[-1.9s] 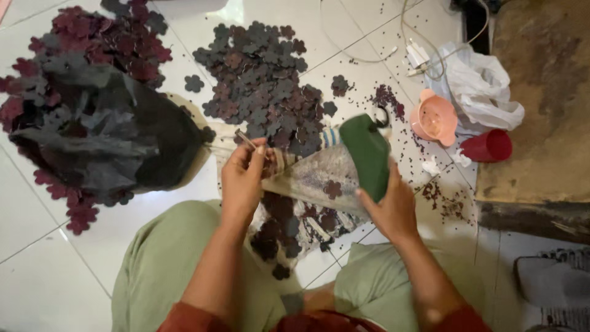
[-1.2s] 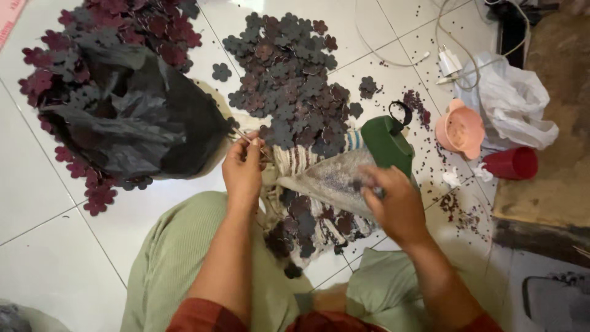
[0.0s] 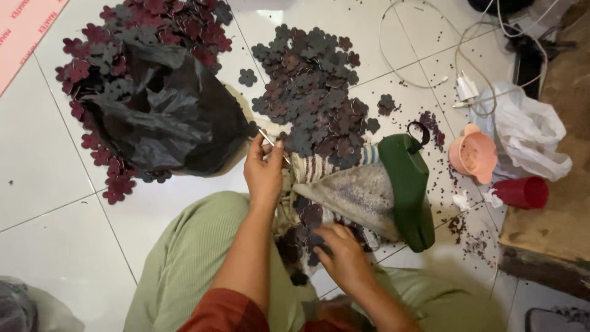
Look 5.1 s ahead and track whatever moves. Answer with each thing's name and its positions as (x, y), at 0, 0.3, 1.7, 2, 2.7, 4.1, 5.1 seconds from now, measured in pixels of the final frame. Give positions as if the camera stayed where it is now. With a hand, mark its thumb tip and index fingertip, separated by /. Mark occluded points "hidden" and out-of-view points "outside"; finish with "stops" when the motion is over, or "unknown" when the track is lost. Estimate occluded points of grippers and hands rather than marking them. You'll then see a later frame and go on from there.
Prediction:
green plastic shoe last: (408, 191) (408, 191) (447, 183) (441, 180) (435, 179) outside (432, 197)
thin metal hole punch: (273, 145) (277, 143) (344, 189) (346, 194) (361, 197) (375, 200) (376, 200)
left hand: (280, 139)/(267, 126) (285, 140)/(274, 125) (349, 199)/(347, 190) (352, 202)/(350, 194) (364, 207)/(361, 198) (368, 211)/(373, 202) (367, 209)/(372, 202)
right hand: (317, 250)/(316, 229) (323, 247)/(319, 227) (405, 214)/(424, 196) (402, 213)/(421, 197) (383, 212)/(428, 190) (489, 269)/(584, 238) (398, 239)/(438, 209)

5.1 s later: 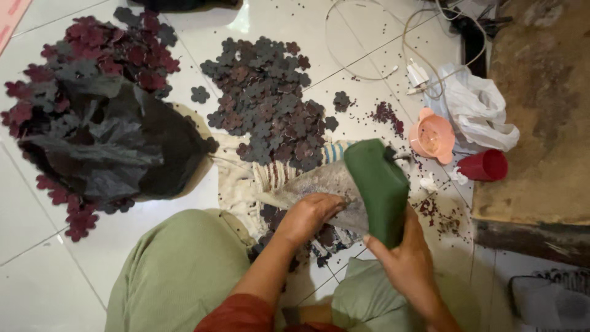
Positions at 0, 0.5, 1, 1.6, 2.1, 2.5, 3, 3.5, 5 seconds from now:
green plastic shoe last: (381, 191) (364, 184) stops
thin metal hole punch: (346, 200) (339, 194) (311, 173) (241, 141) (233, 139) (266, 145) (300, 172) (335, 200) (335, 200)
triangular grey stone slab: (330, 186) (330, 186) (330, 186) (330, 186) (330, 186) (330, 186) (330, 186) (330, 186) (313, 192)
dark leather flower cutout: hidden hidden hidden hidden (285, 248) (337, 196) (331, 204) stops
left hand: (336, 210)/(341, 202) (339, 203)/(344, 196) (318, 178)/(322, 172) (247, 138)/(250, 129) (241, 136)/(245, 126) (273, 149)/(271, 142) (325, 206)/(320, 194) (270, 187)/(266, 184) (270, 185)/(265, 174)
right hand: (368, 235)/(403, 200) (357, 213)/(365, 204) (360, 220)/(365, 211) (315, 221)/(318, 201) (289, 254)/(286, 244) (336, 210)/(331, 198) (342, 246)/(343, 235) (296, 291)/(302, 247) (308, 226)/(313, 212)

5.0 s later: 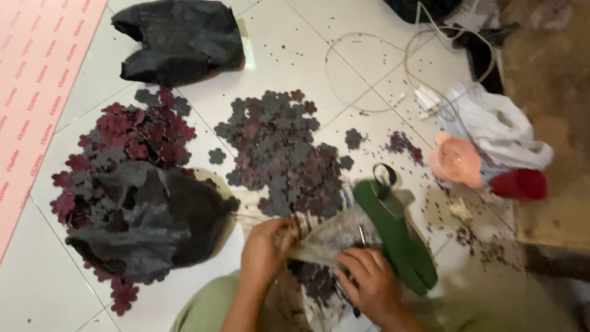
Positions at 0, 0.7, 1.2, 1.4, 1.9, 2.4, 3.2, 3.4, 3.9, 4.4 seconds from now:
left hand: (295, 234)/(288, 223) (292, 220)/(259, 186) (279, 205)/(278, 189) (284, 196)/(281, 181) (288, 183)/(281, 167) (295, 223)/(278, 189) (272, 230)/(257, 195) (267, 266)/(272, 256) (247, 314)/(251, 304) (299, 331)/(295, 317)
right hand: (340, 273)/(342, 257) (311, 218)/(319, 180) (358, 161)/(358, 143) (340, 148)/(338, 141) (302, 117)/(292, 106) (297, 109)/(295, 93) outside outside outside/(311, 321) outside/(301, 324)

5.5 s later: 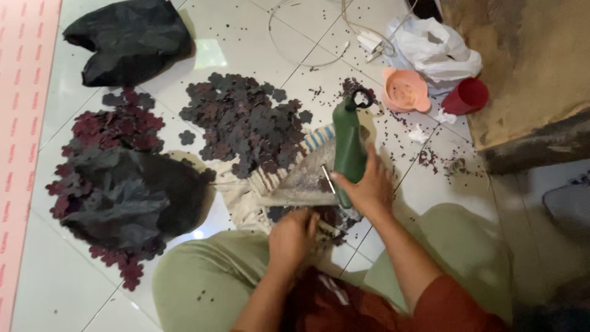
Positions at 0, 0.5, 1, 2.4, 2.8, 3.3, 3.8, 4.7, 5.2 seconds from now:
green plastic shoe last: (348, 148) (357, 151) (357, 144) (359, 144) (393, 139) (362, 189) (428, 204) (374, 192) (363, 184)
thin metal hole punch: (328, 180) (325, 185) (294, 179) (331, 178) (333, 177) (335, 176) (338, 176) (317, 171) (305, 168)
left hand: (316, 218)/(310, 218) (325, 169)/(313, 172) (293, 172)/(288, 163) (329, 184)/(327, 176) (334, 184)/(335, 175) (332, 186)/(335, 178) (337, 184)/(338, 176) (306, 170)/(308, 166) (315, 167)/(317, 162)
right hand: (333, 175)/(373, 139) (348, 184)/(381, 144) (341, 180)/(381, 147) (344, 185)/(385, 148) (385, 204)/(415, 160) (365, 245)/(390, 194) (372, 232)/(398, 188) (369, 239)/(394, 190) (360, 224)/(386, 175)

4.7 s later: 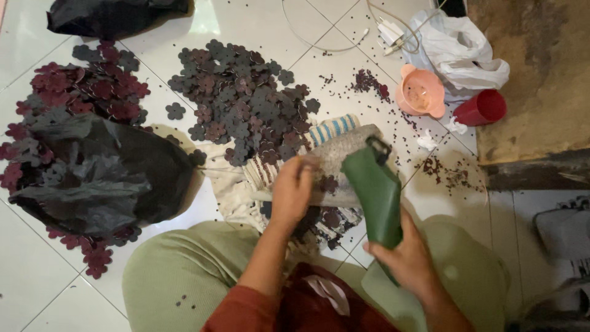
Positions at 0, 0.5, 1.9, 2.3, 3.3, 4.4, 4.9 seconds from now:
green plastic shoe last: (378, 198) (366, 188) (365, 186) (456, 191) (363, 191) (360, 181) (352, 167)
thin metal hole punch: (320, 168) (307, 163) (331, 173) (342, 174) hidden (333, 180) (235, 137)
left hand: (307, 165)/(309, 161) (317, 163)/(319, 158) (332, 182)/(335, 167) (337, 187)/(341, 173) (340, 185)/(340, 177) (332, 185)/(333, 176) (246, 133)/(250, 124)
right hand: (366, 246)/(397, 198) (357, 229)/(390, 180) (356, 232)/(393, 182) (396, 247)/(425, 207) (362, 248)/(392, 201) (356, 228)/(387, 178) (345, 211)/(380, 164)

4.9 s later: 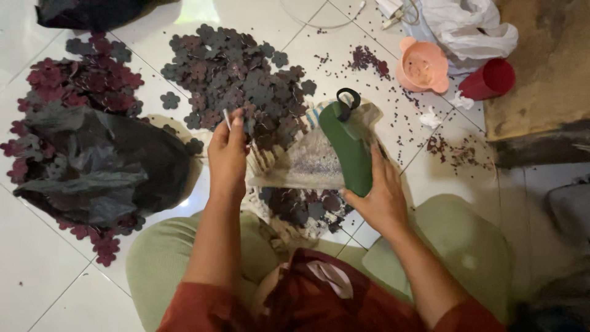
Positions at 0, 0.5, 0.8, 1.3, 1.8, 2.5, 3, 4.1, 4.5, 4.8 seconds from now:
green plastic shoe last: (349, 148) (355, 155) (355, 155) (350, 152) (349, 152) (349, 148) (526, 164) (368, 183) (497, 244) (376, 192)
thin metal hole punch: (228, 122) (244, 137) (283, 141) (311, 155) (316, 156) (330, 166) (336, 165) (336, 164) (336, 164) hidden
left hand: (238, 117)/(243, 108) (250, 136)/(250, 123) (287, 142)/(289, 128) (316, 164)/(320, 151) (319, 164)/(322, 153) (326, 175)/(329, 164) (329, 176)/(333, 166) (329, 175)/(330, 169) (329, 175)/(335, 165) (328, 172)/(329, 165)
right hand: (344, 192)/(378, 142) (317, 224)/(315, 216) (332, 192)/(322, 179) (357, 165)/(377, 139) (355, 166)/(373, 141) (341, 185)/(375, 141) (414, 239)/(425, 207) (361, 229)/(390, 195) (393, 241)/(432, 162) (361, 239)/(393, 202)

